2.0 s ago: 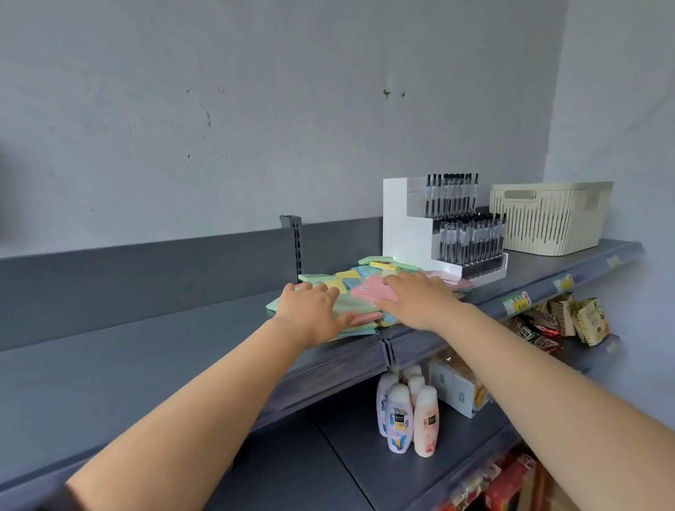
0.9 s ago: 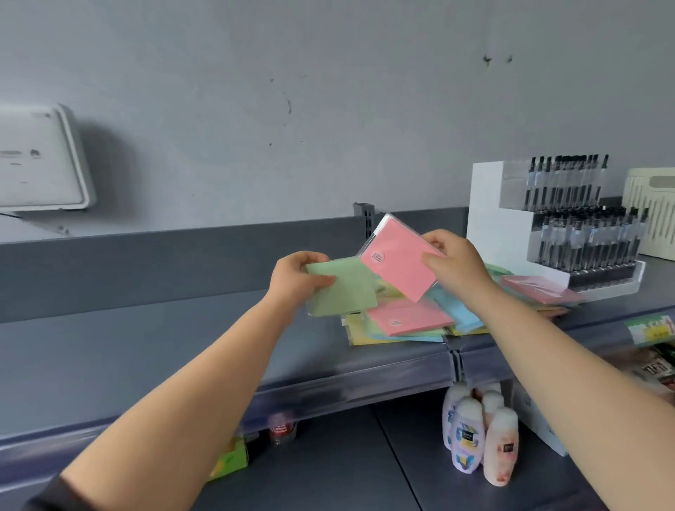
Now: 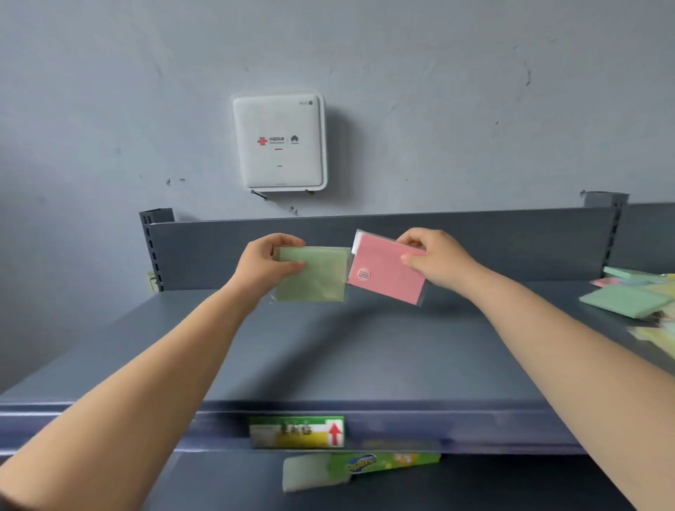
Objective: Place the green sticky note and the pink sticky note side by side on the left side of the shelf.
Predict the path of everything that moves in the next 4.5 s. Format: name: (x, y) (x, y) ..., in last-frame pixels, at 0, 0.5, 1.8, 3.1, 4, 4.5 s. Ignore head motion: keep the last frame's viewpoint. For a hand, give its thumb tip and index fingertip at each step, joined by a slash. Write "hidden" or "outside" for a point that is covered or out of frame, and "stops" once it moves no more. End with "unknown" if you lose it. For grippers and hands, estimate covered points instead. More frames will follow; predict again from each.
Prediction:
green sticky note pack: (311, 274) (226, 264) (233, 272) (239, 276) (223, 270) (223, 270)
pink sticky note pack: (388, 269) (346, 265) (338, 274) (326, 277) stops
left hand: (304, 264)/(304, 247) (210, 253)/(211, 239) (212, 263)/(212, 246) (230, 261)/(233, 249) (264, 260)/(269, 245) (265, 258)/(273, 247)
right hand: (405, 254)/(393, 249) (316, 251)/(306, 246) (300, 255)/(301, 248) (304, 254)/(301, 257) (309, 249)/(303, 248) (305, 250)/(303, 248)

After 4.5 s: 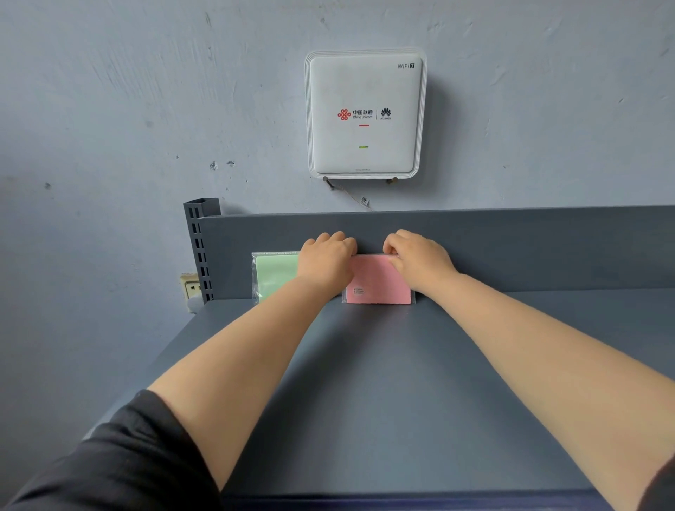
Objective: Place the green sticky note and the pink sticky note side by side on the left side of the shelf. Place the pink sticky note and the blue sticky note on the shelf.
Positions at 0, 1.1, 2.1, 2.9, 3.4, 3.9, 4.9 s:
pink sticky note pack: (378, 279) (323, 266) (323, 266) (323, 266) (323, 266) (323, 266) hidden
pink sticky note pack: hidden outside outside outside outside (486, 314) (381, 281)
blue sticky note pack: hidden outside outside outside outside (581, 278) (476, 276)
left hand: (345, 262)/(351, 247) outside outside outside outside (471, 295)/(476, 282) (375, 264)/(382, 251)
right hand: (393, 252)/(388, 249) outside outside outside outside (612, 262)/(613, 243) (503, 271)/(503, 251)

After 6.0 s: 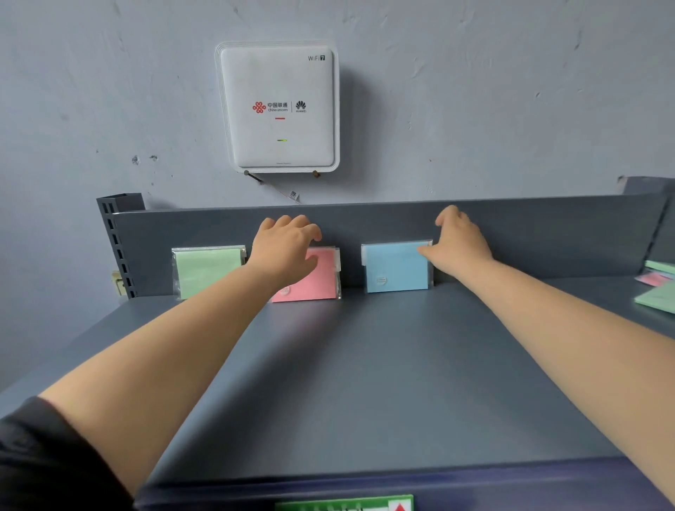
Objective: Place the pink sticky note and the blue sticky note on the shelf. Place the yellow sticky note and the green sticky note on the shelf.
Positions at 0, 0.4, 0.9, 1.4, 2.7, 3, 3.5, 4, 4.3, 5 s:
yellow sticky note pack: hidden outside outside outside outside (652, 318) (517, 316) (454, 257) (472, 245) (485, 260)
green sticky note pack: hidden hidden hidden outside outside outside (643, 321) (548, 289) (547, 288) (546, 279)
left hand: (319, 250)/(320, 231) (447, 266)/(438, 252) outside outside outside (625, 298)/(648, 284) (491, 296)/(512, 284) (433, 242)/(442, 232) (455, 229)/(461, 220) (480, 242)/(476, 233)
right hand: (425, 246)/(439, 225) (553, 272)/(556, 271) outside outside outside outside (653, 296)/(642, 275) (549, 269)/(553, 258) (545, 269)/(549, 259) (546, 262)/(550, 255)

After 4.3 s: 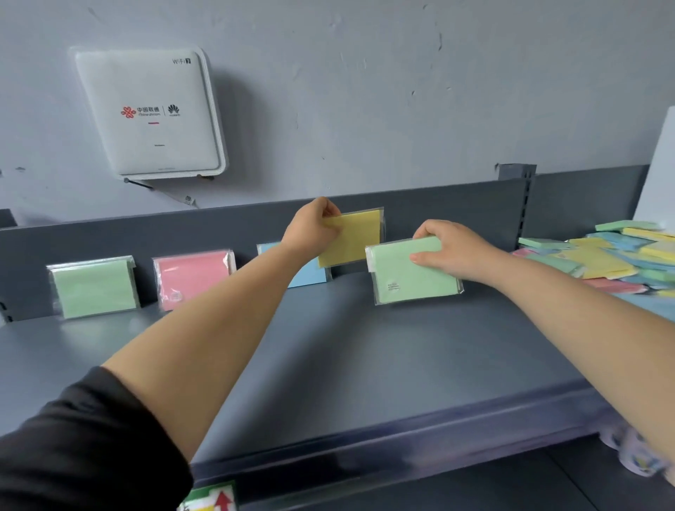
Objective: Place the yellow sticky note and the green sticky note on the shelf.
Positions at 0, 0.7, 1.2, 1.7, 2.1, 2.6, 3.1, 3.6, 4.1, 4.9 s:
yellow sticky note pack: (350, 237) (375, 249) stops
green sticky note pack: (413, 271) (425, 262) (420, 266) (415, 265) (371, 264) (215, 277) (92, 304) (90, 293) stops
left hand: (335, 223)/(339, 215) (370, 233)/(367, 225) (364, 224)/(368, 223) (353, 230)/(356, 217) (352, 240)/(347, 226) (186, 267)/(186, 256) (64, 295)/(53, 281) (66, 285)/(55, 269) (47, 284)/(55, 262) (464, 361)/(446, 321)
right hand: (410, 254)/(413, 244) (422, 246)/(426, 240) (418, 251)/(422, 244) (413, 249)/(415, 243) (368, 247)/(368, 237) (223, 254)/(221, 247) (121, 286)/(119, 266) (120, 276)/(113, 260) (108, 270)/(103, 253) (498, 364)/(495, 324)

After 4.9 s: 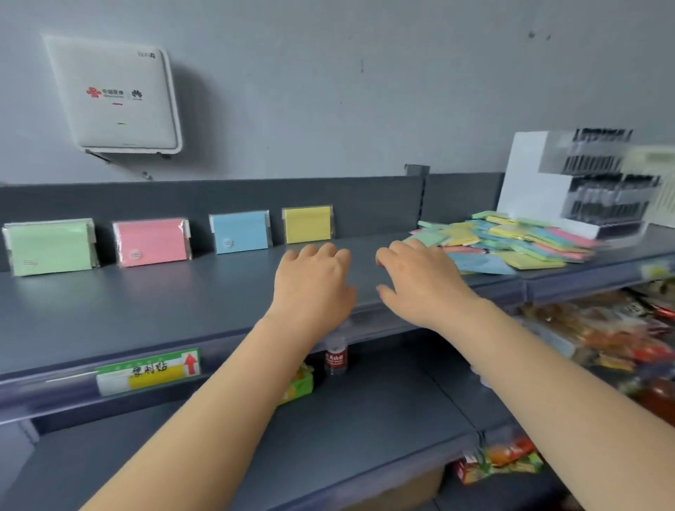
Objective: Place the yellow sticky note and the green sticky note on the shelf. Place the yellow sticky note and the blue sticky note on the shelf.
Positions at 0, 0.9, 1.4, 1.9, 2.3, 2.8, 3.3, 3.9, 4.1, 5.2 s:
yellow sticky note pack: hidden (461, 272) (461, 272) (453, 267) (444, 262) (363, 253) (320, 232) (312, 226) stops
blue sticky note pack: (480, 263) (488, 260) (482, 263) (491, 254) (485, 242) (417, 244) (369, 240) (359, 242) (358, 242) (251, 242)
left hand: (352, 274)/(345, 254) (458, 250)/(448, 235) (446, 250)/(442, 238) (445, 267)/(431, 256) (434, 262)/(420, 243) (355, 254)/(352, 232) (308, 232)/(309, 213) (298, 224)/(295, 203) (298, 211)/(292, 194) (225, 229)/(223, 222)
right hand: (371, 274)/(373, 254) (493, 255)/(493, 248) (476, 260)/(475, 244) (486, 246)/(497, 234) (484, 231)/(484, 223) (415, 232)/(417, 226) (368, 228)/(369, 224) (362, 230)/(361, 226) (359, 230)/(360, 224) (261, 234)/(257, 220)

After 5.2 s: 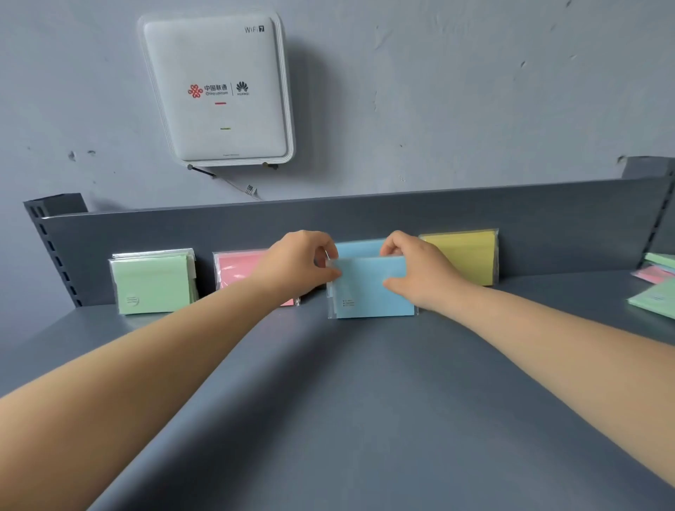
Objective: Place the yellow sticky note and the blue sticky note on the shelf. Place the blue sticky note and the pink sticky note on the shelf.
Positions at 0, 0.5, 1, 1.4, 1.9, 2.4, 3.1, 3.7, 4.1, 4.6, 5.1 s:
blue sticky note pack: (371, 287) (360, 270) (356, 262) stops
blue sticky note pack: hidden hidden hidden outside outside outside outside outside outside outside (381, 351)
pink sticky note pack: outside outside outside outside outside outside outside outside outside outside (494, 363)
left hand: (337, 269)/(335, 257) (333, 253)/(335, 233) (495, 278)/(487, 252) outside outside outside outside outside outside (659, 316)/outside (341, 344)/(352, 300)
right hand: (387, 276)/(381, 256) (383, 259)/(374, 230) (533, 285)/(521, 266) outside outside outside outside outside outside outside (477, 339)/(480, 326)

